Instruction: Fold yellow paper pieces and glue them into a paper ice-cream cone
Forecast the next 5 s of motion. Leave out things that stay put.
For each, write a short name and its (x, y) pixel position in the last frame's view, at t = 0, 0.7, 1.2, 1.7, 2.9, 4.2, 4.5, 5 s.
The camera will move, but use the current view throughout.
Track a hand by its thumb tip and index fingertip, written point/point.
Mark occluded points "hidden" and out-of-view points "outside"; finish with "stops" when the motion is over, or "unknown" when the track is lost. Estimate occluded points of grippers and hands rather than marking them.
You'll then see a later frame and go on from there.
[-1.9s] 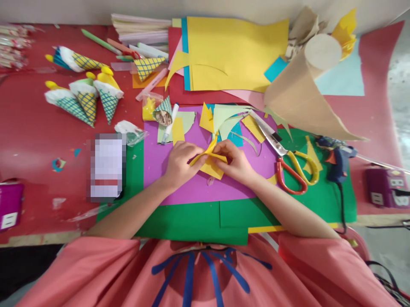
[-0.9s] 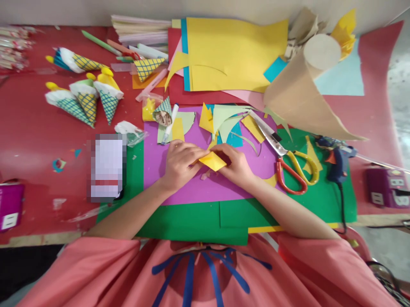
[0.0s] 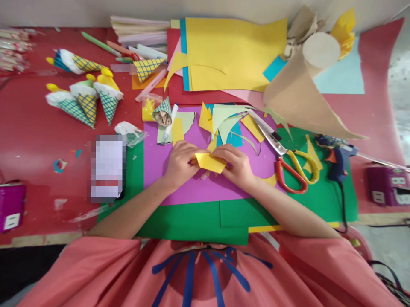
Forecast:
folded yellow paper piece: (211, 162) (212, 159) (215, 167) (214, 164) (209, 162) (203, 165) (204, 160) (208, 156)
left hand: (204, 155)/(209, 153) (208, 159)/(207, 160) (211, 162)/(207, 167) (214, 159)/(200, 169) (211, 153)/(203, 166) (211, 158)/(204, 159) (208, 154)/(204, 153) (207, 152)/(205, 152)
right hand: (215, 161)/(210, 156) (217, 160)/(212, 158) (215, 157)/(210, 154) (215, 153)/(213, 157) (218, 149)/(211, 151) (206, 164)/(212, 168) (208, 161)/(211, 162) (215, 154)/(214, 154)

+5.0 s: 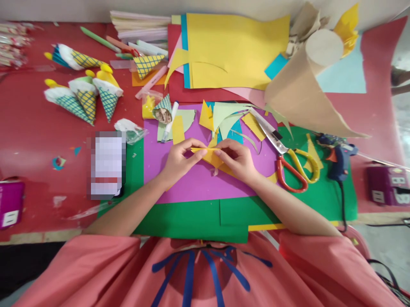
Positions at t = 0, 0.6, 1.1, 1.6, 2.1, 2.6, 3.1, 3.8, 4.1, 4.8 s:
folded yellow paper piece: (209, 154) (211, 155) (212, 154) (212, 155) (212, 154) (212, 154) (217, 162) (219, 155) (217, 158) (216, 148)
left hand: (207, 150)/(205, 150) (207, 149)/(206, 151) (203, 146)/(203, 149) (203, 145)/(203, 149) (201, 143)/(201, 147) (200, 143)/(200, 148) (210, 162)/(207, 166) (200, 151)/(199, 156) (210, 158)/(206, 162) (202, 148)/(205, 146)
right hand: (215, 152)/(214, 152) (216, 150)/(215, 154) (218, 148)/(217, 152) (218, 149)/(218, 154) (219, 146)/(219, 150) (220, 146)/(220, 150) (215, 157)/(216, 161) (227, 143)/(227, 149) (216, 154)/(214, 156) (229, 139)/(230, 138)

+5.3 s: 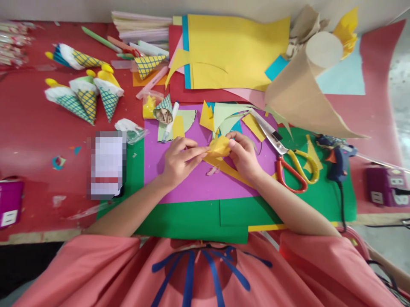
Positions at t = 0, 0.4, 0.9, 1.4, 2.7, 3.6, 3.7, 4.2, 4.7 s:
folded yellow paper piece: (219, 148) (218, 147) (219, 148) (219, 148) (215, 148) (201, 137) (205, 141) (211, 147) (213, 148)
left hand: (205, 153)/(210, 150) (206, 155)/(210, 151) (208, 156)/(210, 155) (208, 157)/(210, 157) (209, 156)/(207, 156) (195, 138)/(191, 140) (200, 142)/(195, 143) (204, 146)/(200, 147) (204, 149)/(204, 144)
right hand: (227, 141)/(225, 144) (219, 151)/(212, 152) (217, 154)/(213, 156) (214, 157)/(213, 156) (214, 155)/(218, 139) (211, 164)/(204, 148) (212, 164)/(201, 152) (212, 164)/(202, 162) (217, 156)/(221, 140)

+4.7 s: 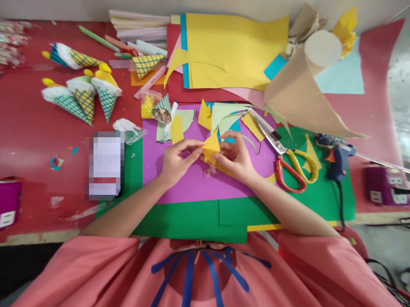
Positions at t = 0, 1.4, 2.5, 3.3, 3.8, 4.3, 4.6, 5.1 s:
folded yellow paper piece: (211, 148) (214, 145) (209, 146) (210, 150) (209, 150) (210, 158) (210, 159) (206, 146)
left hand: (203, 149)/(203, 144) (206, 149)/(206, 147) (202, 147)/(197, 156) (206, 152)/(198, 162) (205, 152)/(198, 163) (212, 164)/(211, 170) (211, 166)/(211, 171) (201, 147)/(195, 156)
right hand: (215, 156)/(219, 140) (217, 148)/(216, 145) (221, 145)/(214, 139) (213, 152)/(217, 161) (209, 160)/(211, 160) (210, 160)/(211, 161) (210, 160)/(211, 162) (207, 163)/(214, 166)

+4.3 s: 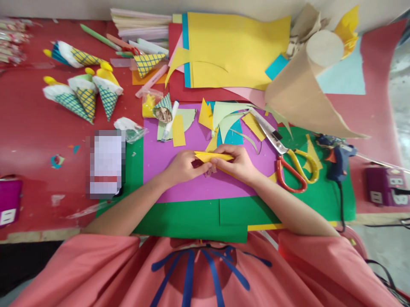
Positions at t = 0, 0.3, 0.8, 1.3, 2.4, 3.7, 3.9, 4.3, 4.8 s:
folded yellow paper piece: (211, 157) (211, 158) (207, 145) (205, 139) (214, 152) (220, 162) (220, 162) (216, 153) (216, 153)
left hand: (213, 164)/(212, 170) (212, 165)/(212, 170) (202, 146)/(196, 155) (199, 142)/(193, 154) (207, 156)/(210, 154) (210, 166)/(205, 161) (210, 165)/(205, 162) (207, 150)/(205, 148) (205, 150)/(203, 148)
right hand: (211, 159)/(212, 160) (211, 160)/(212, 162) (208, 162)/(215, 166) (216, 148)/(217, 161) (214, 153)/(213, 158) (219, 156)/(220, 154) (219, 156)/(221, 155) (220, 148)/(218, 145) (221, 147)/(219, 147)

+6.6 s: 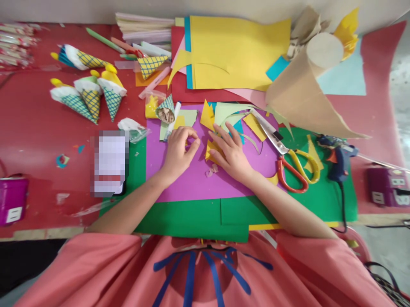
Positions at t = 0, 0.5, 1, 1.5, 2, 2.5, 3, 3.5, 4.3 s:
folded yellow paper triangle: (208, 116) (198, 123) (196, 128) (204, 135) (216, 153) (216, 152) (216, 148) stops
left hand: (199, 139)/(197, 141) (196, 141)/(195, 133) (188, 136)/(193, 124) (196, 141)/(201, 130) (206, 152)/(213, 148) (208, 151)/(207, 150) (207, 150)/(203, 148) (206, 150)/(204, 148) (206, 152)/(204, 154)
right hand: (212, 150)/(206, 134) (221, 154)/(210, 134) (221, 147)/(218, 141) (222, 148)/(217, 133) (220, 151)/(215, 149) (222, 150)/(219, 151) (219, 150)/(219, 150) (218, 149)/(220, 151) (221, 149)/(218, 143)

